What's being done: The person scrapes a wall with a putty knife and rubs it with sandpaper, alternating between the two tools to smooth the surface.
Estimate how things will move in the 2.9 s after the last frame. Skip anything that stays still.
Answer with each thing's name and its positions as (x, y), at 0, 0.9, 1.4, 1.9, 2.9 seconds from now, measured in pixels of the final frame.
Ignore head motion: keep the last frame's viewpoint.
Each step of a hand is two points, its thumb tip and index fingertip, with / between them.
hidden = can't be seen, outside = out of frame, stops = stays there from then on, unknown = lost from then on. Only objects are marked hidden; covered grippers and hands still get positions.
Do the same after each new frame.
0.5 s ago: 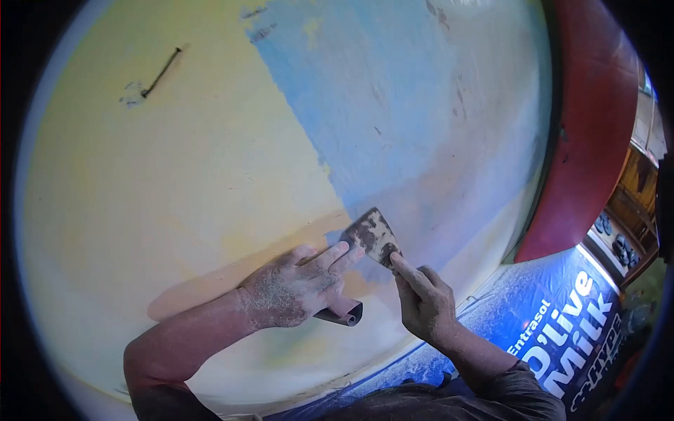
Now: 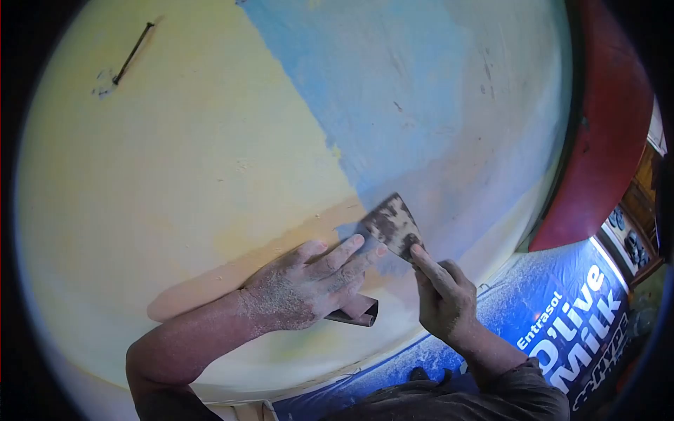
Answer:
metal putty knife: (395, 227) (408, 226) (399, 205) (394, 189) (398, 200)
left hand: (338, 290)/(348, 274) (345, 290)/(354, 274) (346, 290)/(354, 272) (342, 288)/(355, 268) (346, 285)/(358, 264)
right hand: (421, 274)/(415, 246) (435, 271)/(428, 244) (434, 262)/(426, 235) (431, 253)/(422, 218) (435, 261)/(426, 230)

